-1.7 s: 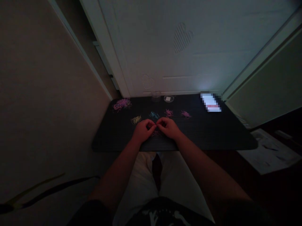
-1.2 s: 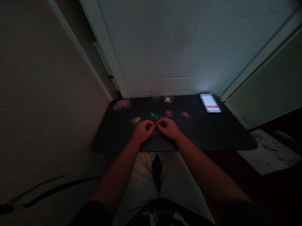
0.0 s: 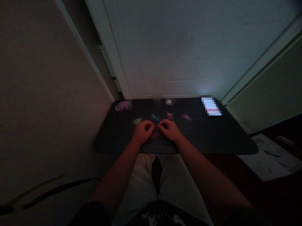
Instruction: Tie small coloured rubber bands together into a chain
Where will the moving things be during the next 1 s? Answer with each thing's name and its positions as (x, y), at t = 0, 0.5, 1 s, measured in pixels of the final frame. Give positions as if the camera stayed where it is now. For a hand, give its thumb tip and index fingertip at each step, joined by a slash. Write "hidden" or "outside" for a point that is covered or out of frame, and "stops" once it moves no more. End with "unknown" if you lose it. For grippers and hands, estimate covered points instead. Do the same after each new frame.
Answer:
small yellow rubber band: (154, 126) (134, 120) (136, 121)
left hand: (154, 127)/(153, 127) (133, 121)/(133, 120) (134, 122)/(135, 120)

